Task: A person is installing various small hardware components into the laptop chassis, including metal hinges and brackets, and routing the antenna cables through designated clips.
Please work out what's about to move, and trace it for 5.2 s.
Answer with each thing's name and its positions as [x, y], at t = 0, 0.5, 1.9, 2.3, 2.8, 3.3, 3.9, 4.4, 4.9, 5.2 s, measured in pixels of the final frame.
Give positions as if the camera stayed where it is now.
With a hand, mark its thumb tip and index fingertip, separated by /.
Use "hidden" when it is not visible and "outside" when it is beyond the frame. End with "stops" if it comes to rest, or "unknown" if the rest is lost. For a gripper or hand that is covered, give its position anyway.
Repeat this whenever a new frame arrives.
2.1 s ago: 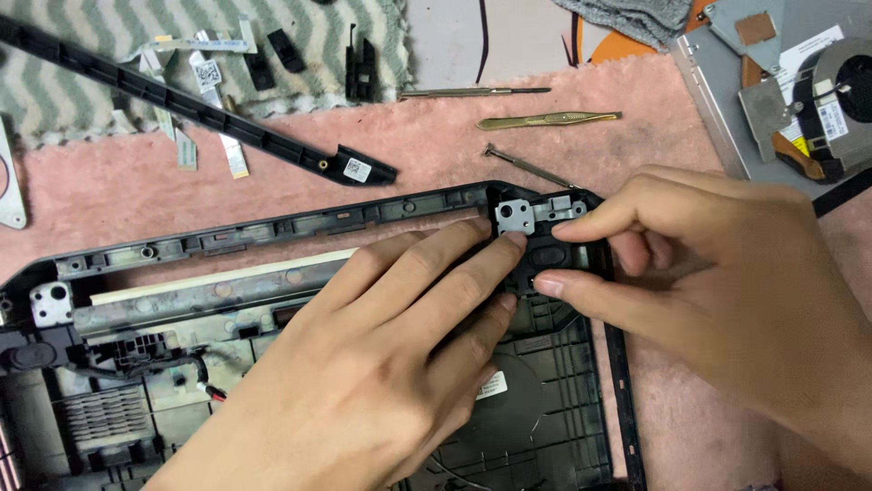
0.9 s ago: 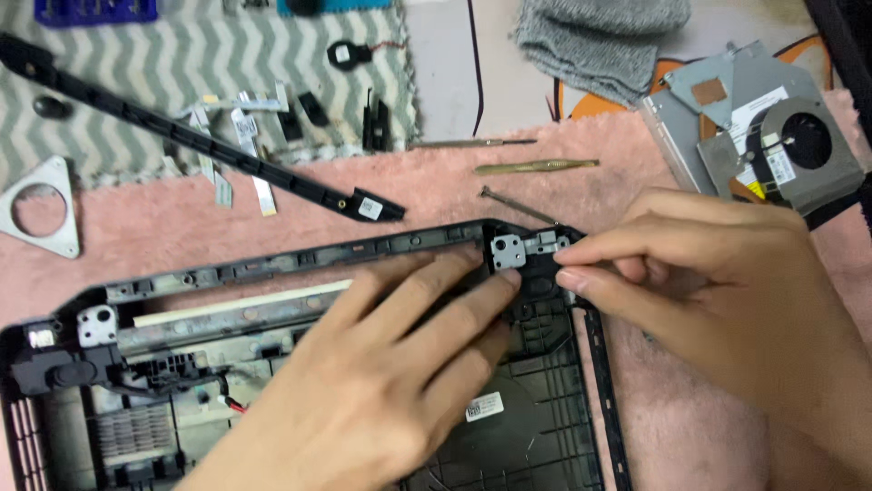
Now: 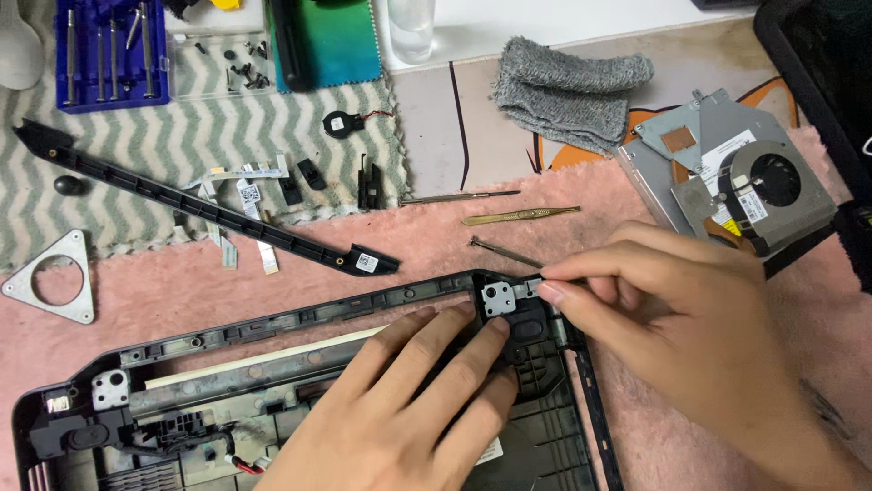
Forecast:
left hand: [491, 401]/[502, 381] [451, 438]/[438, 420] [448, 405]/[430, 451] [458, 378]/[431, 424] [455, 360]/[433, 411] [443, 386]/[428, 427] [442, 392]/[440, 431] [440, 421]/[461, 363] [463, 396]/[449, 386] [428, 418]/[417, 455]
right hand: [548, 286]/[549, 281] [549, 284]/[551, 284] [524, 356]/[504, 345] [526, 351]/[510, 345] [515, 369]/[512, 343] [505, 372]/[519, 354] [496, 356]/[523, 364] [520, 366]/[510, 363] [529, 362]/[503, 358] [517, 368]/[501, 362]

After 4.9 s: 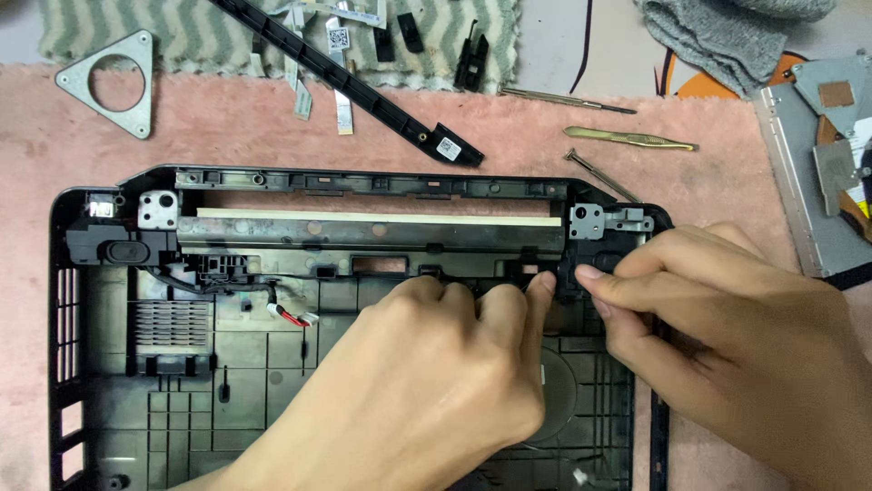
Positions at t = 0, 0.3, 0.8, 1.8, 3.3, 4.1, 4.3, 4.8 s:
left hand: [533, 311]/[517, 300] [481, 330]/[460, 364] [525, 318]/[513, 295] [490, 350]/[488, 347] [475, 353]/[456, 389] [479, 352]/[485, 332] [473, 355]/[495, 309] [473, 351]/[504, 304]
right hand: [607, 298]/[579, 287] [593, 300]/[579, 289] [589, 301]/[583, 291] [593, 305]/[578, 287] [556, 281]/[592, 297] [537, 283]/[584, 287] stops

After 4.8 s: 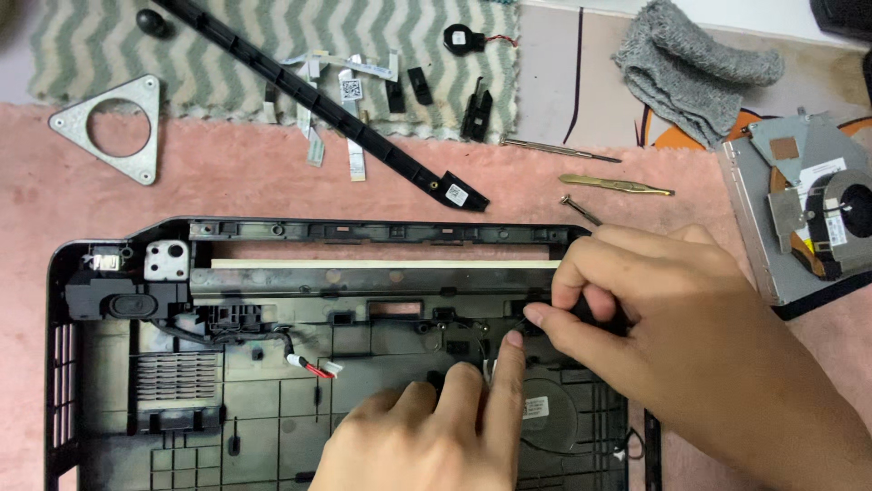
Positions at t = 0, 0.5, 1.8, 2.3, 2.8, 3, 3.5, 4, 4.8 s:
thin black cable with white sleeves: [488, 357] [488, 361] [486, 358] [506, 333] [517, 335] [513, 335] [506, 332] [538, 324] [528, 318]
left hand: [486, 385]/[513, 338] [473, 390]/[510, 324] [480, 389]/[517, 322] [514, 373]/[516, 319] [505, 382]/[502, 344] [494, 383]/[493, 355] [472, 411]/[476, 350] [521, 390]/[529, 312] [461, 362]/[497, 316]
right hand: [545, 314]/[583, 328] [567, 333]/[566, 340] [557, 381]/[560, 328] [555, 389]/[560, 329] [553, 382]/[557, 326] [566, 370]/[552, 323] [588, 365]/[549, 312] [581, 377]/[555, 320] [735, 279]/[719, 257]

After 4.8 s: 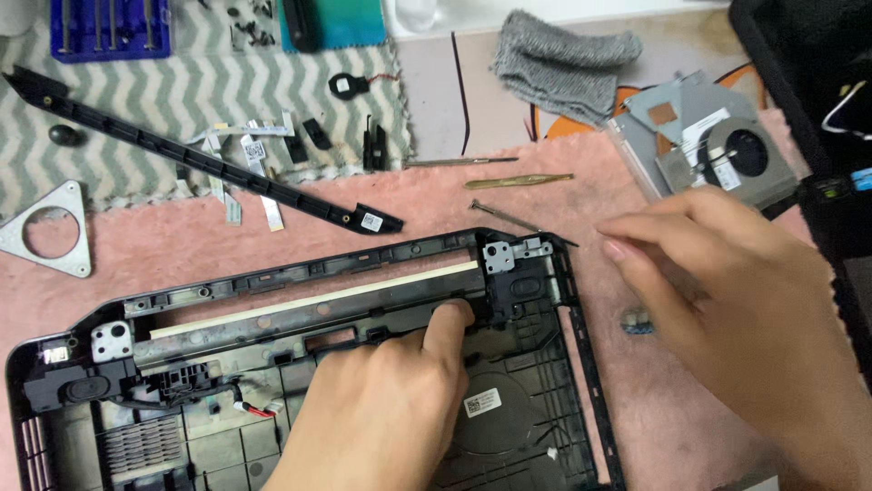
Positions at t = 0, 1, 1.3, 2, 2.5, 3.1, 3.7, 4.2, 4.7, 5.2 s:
small silver flathead screwdriver: [463, 161] [463, 161] [462, 159] [512, 133] [547, 302] [550, 289] [543, 301] [554, 297] [562, 229] hidden
thin black cable with white sleeves: [470, 321] [474, 322] [476, 321] [473, 323] [472, 321] [471, 321] [442, 360] [431, 378] [429, 386] [429, 386]
left hand: [415, 376]/[442, 325] [464, 386]/[463, 315] [465, 382]/[462, 314] [445, 389]/[457, 321] [434, 400]/[453, 317] [434, 392]/[456, 320] [436, 403]/[433, 392] [438, 419]/[429, 442] [338, 453]/outside [270, 459]/[249, 456]
right hand: [623, 247]/[607, 231] [527, 209]/[490, 186] [503, 172]/[509, 162] [504, 161]/[473, 159] [517, 313]/[529, 301] [518, 295]/[532, 288] [512, 304]/[515, 295] [520, 297]/[513, 285] [574, 248]/[566, 242] [451, 191]/[459, 164]

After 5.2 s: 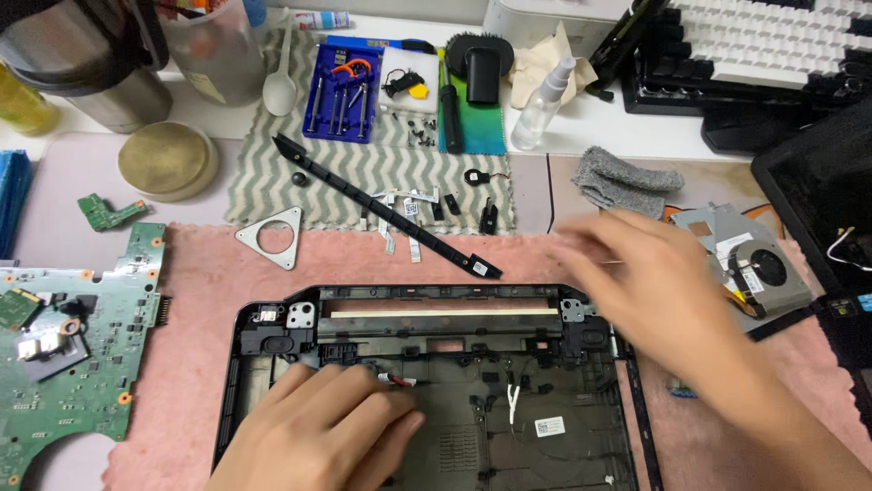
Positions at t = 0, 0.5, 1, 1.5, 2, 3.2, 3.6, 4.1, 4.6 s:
small black plastic bracket: [489, 218] [506, 229] [568, 302] [572, 314] [542, 346] stops
left hand: [420, 411]/[401, 409] [452, 367]/[428, 366] [464, 350]/[467, 334] [457, 332]/[463, 317] [456, 324]/[456, 316] [453, 321]/[454, 317] [452, 323]/[456, 316] [452, 323]/[458, 318] [487, 377]/[489, 352]
right hand: [553, 257]/[557, 241] [516, 252]/[506, 226] [590, 310]/[562, 296] [584, 337]/[578, 330] [564, 362]/[553, 348] [574, 368]/[553, 347] [585, 352]/[568, 344] [580, 360]/[561, 337] [574, 367]/[544, 334]

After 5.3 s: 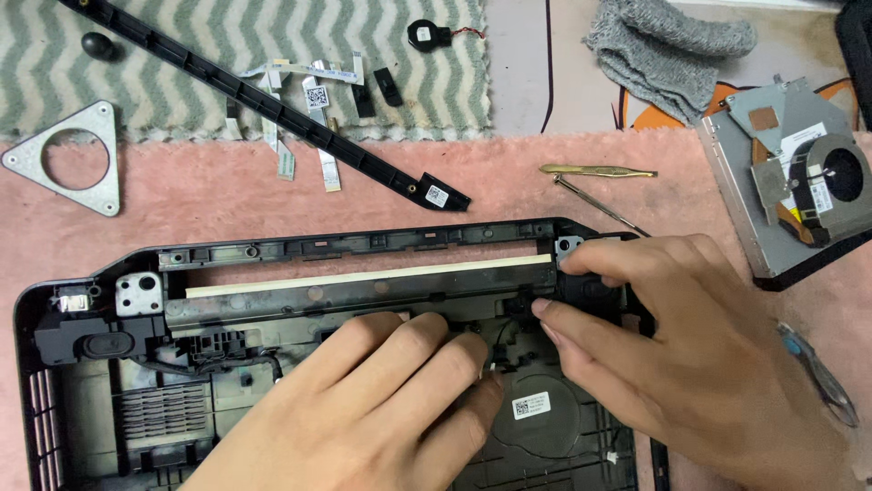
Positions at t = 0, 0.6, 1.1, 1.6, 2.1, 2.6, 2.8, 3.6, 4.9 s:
small black plastic bracket: [522, 306] [526, 304] [523, 309] [525, 327] [594, 304] [657, 244] [648, 252] [605, 285] [597, 294]
thin black cable with white sleeves: [489, 370] [488, 367] [492, 373] [492, 375] [493, 378] [499, 341] [503, 342] [529, 370] [496, 371]
left hand: [487, 402]/[485, 389] [479, 397]/[477, 388] [492, 406]/[487, 400] [492, 416]/[479, 409] [520, 393]/[460, 397] [500, 356]/[482, 364] [503, 354]/[487, 364] [520, 377]/[523, 381] [483, 352]/[472, 374]
right hand: [567, 329]/[537, 301] [555, 339]/[522, 295] [546, 321]/[546, 312] [551, 339]/[559, 318] [597, 326]/[609, 286] [659, 265]/[665, 242] [649, 272]/[658, 250] [615, 304]/[607, 277] [609, 307]/[599, 288]

